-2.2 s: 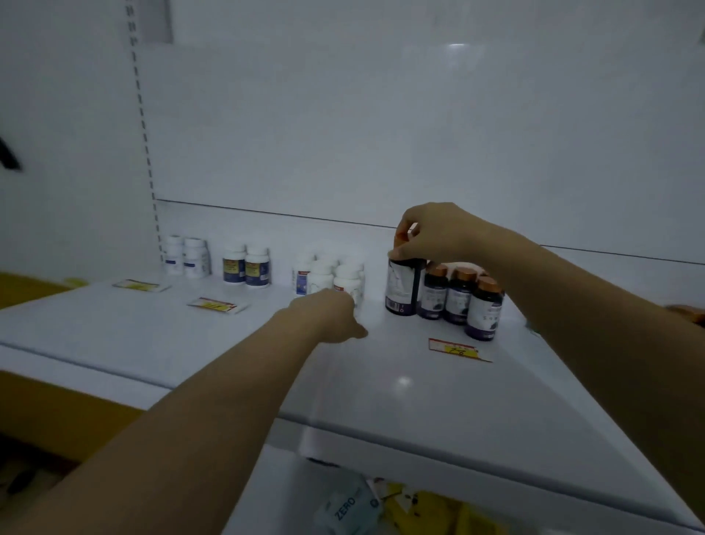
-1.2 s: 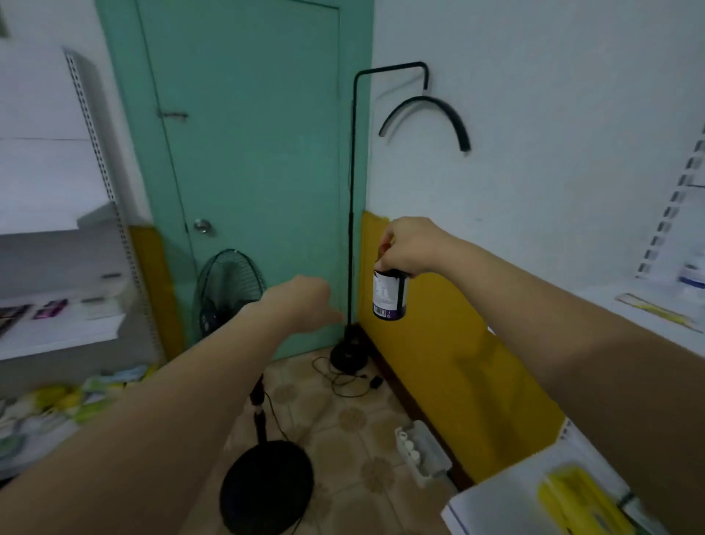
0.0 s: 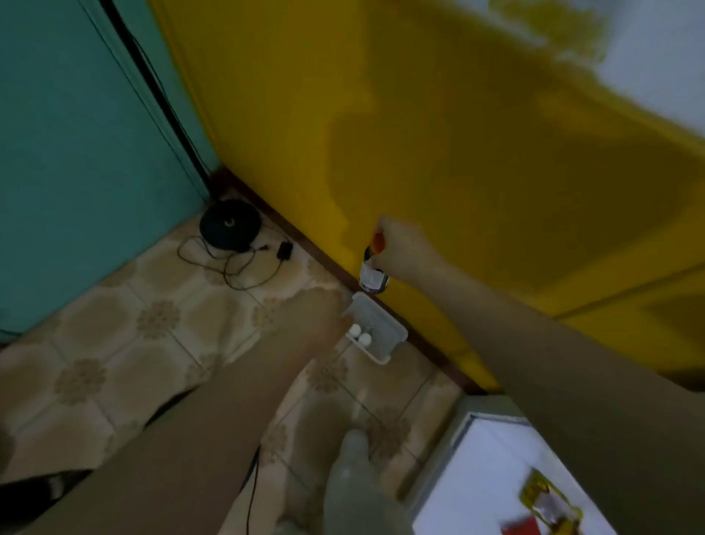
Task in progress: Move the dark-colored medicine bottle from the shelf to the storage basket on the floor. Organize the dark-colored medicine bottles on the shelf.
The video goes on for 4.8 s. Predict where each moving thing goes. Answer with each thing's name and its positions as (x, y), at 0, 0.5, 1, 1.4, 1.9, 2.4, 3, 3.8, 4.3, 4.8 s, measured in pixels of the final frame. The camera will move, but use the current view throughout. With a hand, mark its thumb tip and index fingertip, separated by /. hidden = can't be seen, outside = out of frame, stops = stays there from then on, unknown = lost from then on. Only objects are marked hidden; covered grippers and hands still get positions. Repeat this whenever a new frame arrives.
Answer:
dark purple medicine bottle with orange cap: (374, 267) (381, 320) (373, 346) (375, 346) (375, 346) hidden hidden hidden hidden hidden
left hand: (350, 307)/(339, 295) (354, 323)/(346, 319) (358, 341)/(352, 338) (357, 327)/(351, 321) (377, 203)/(360, 190) outside unknown
right hand: (378, 250)/(378, 240) (382, 315)/(387, 308) (374, 349)/(379, 338) (375, 332)/(378, 318) (425, 180)/(426, 157) unknown

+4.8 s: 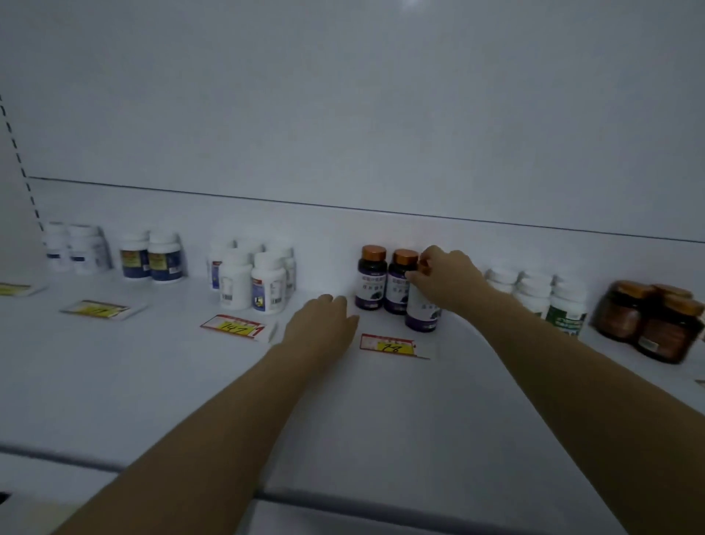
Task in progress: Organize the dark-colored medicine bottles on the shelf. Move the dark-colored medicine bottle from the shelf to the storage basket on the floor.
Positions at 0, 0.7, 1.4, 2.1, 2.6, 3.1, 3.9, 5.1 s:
dark purple medicine bottle with orange cap: (423, 300) (417, 288) (390, 273) (393, 278) (407, 280) (443, 283) (150, 284) outside
left hand: (355, 311)/(342, 304) (364, 320)/(347, 304) (407, 319)/(397, 286) (405, 320)/(398, 293) (411, 324)/(398, 297) (365, 306)/(349, 294) (87, 328)/(62, 323) outside
right hand: (409, 266)/(424, 259) (409, 258)/(413, 243) (401, 239)/(402, 229) (405, 238)/(399, 232) (406, 250)/(402, 240) (433, 247)/(433, 240) (127, 242)/(147, 229) outside

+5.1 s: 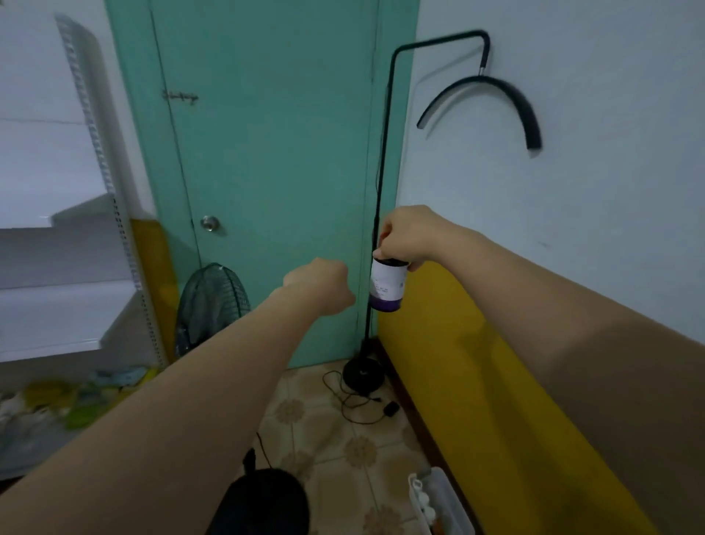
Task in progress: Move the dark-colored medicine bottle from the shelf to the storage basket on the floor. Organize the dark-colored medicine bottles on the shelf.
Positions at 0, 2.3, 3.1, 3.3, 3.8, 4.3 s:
dark purple medicine bottle with orange cap: (388, 279) (442, 474) hidden hidden hidden hidden
left hand: (347, 291)/(335, 284) (426, 444)/(428, 437) (486, 221)/(487, 215) (543, 206)/(546, 199) unknown
right hand: (382, 249)/(384, 248) (448, 453)/(453, 447) (530, 226)/(538, 216) (615, 216)/(633, 204) unknown

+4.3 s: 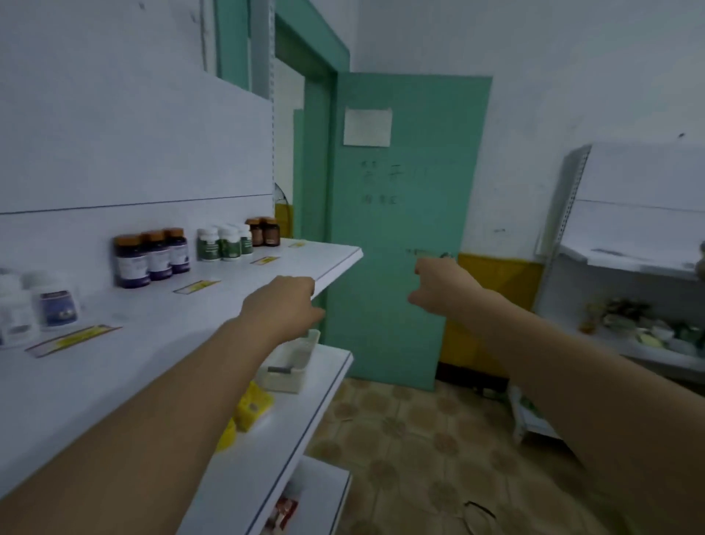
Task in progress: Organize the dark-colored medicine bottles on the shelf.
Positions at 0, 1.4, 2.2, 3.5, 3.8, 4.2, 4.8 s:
dark purple medicine bottle with orange cap: (131, 261) (131, 261) (140, 259) (194, 234) (190, 235) (194, 235) (205, 230)
left hand: (321, 308)/(313, 297) (150, 266)/(125, 265) (160, 275)/(116, 271) (201, 257)/(181, 250) (192, 259)/(159, 251) (187, 262)/(163, 249) (191, 263)/(166, 252)
right hand: (416, 290)/(417, 278) (168, 224)/(155, 217) (130, 231)/(112, 231) (177, 212)/(169, 214) (173, 212)/(164, 212) (171, 215)/(155, 213) (176, 213)/(159, 205)

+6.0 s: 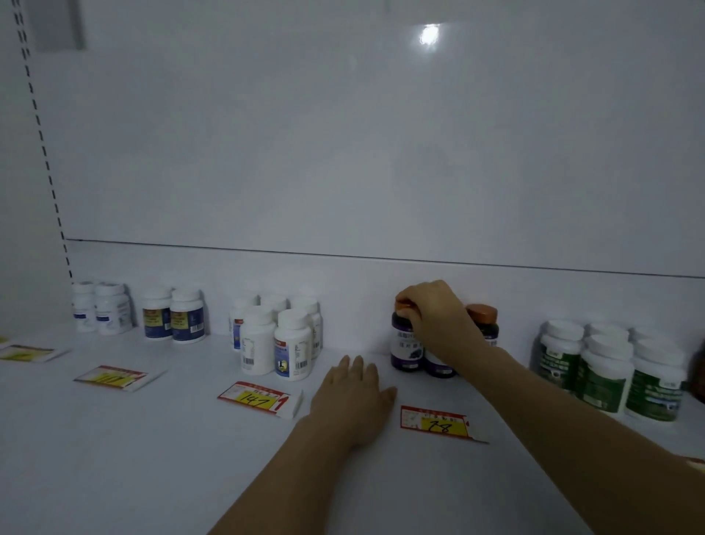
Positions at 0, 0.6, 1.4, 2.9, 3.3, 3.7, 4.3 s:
dark purple medicine bottle with orange cap: (407, 335) (417, 326) stops
dark purple medicine bottle with orange cap: (437, 360) (440, 341) (436, 340) (433, 336) (441, 334) (442, 327) (443, 327)
left hand: (391, 384)/(370, 355) (391, 385)/(372, 358) (453, 387)/(446, 353) (445, 377)/(415, 344) (453, 390)/(445, 350) (452, 378)/(441, 339) (452, 383)/(442, 344)
right hand: (405, 307)/(400, 305) (431, 307)/(420, 293) (440, 283)/(432, 286) (445, 289)/(446, 288) (450, 281)/(454, 287) (459, 291)/(450, 277) (460, 289)/(443, 280)

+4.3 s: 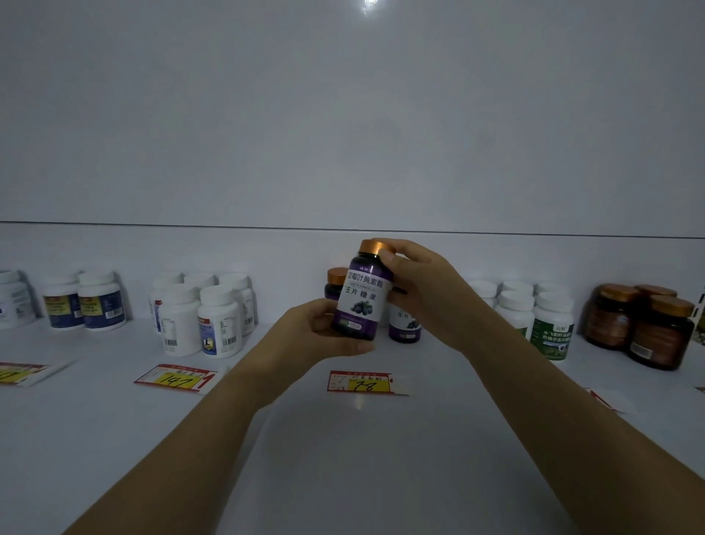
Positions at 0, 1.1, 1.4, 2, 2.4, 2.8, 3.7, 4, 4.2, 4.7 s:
dark purple medicine bottle with orange cap: (363, 291) (325, 290) (363, 285) (367, 311) (371, 293) (372, 306) hidden hidden hidden hidden
dark purple medicine bottle with orange cap: (404, 323) (404, 323) (404, 323) (404, 323) (404, 323) (404, 323) (371, 305) (370, 309) (369, 307) (373, 299)
left hand: (371, 343)/(361, 307) (329, 316)/(319, 270) (364, 320)/(362, 296) (369, 345)/(367, 321) (323, 345)/(305, 319) (319, 354)/(308, 329) (385, 365)/(378, 316) (384, 367)/(380, 324) (385, 362)/(376, 316) (384, 352)/(378, 309)
right hand: (378, 253)/(365, 246) (318, 311)/(313, 259) (368, 242)/(363, 237) (363, 271)/(375, 270) (364, 270)/(368, 257) (366, 281)/(375, 273) (362, 258)/(370, 255) (376, 261)/(371, 264) (377, 255)/(372, 258) (389, 259)/(380, 252)

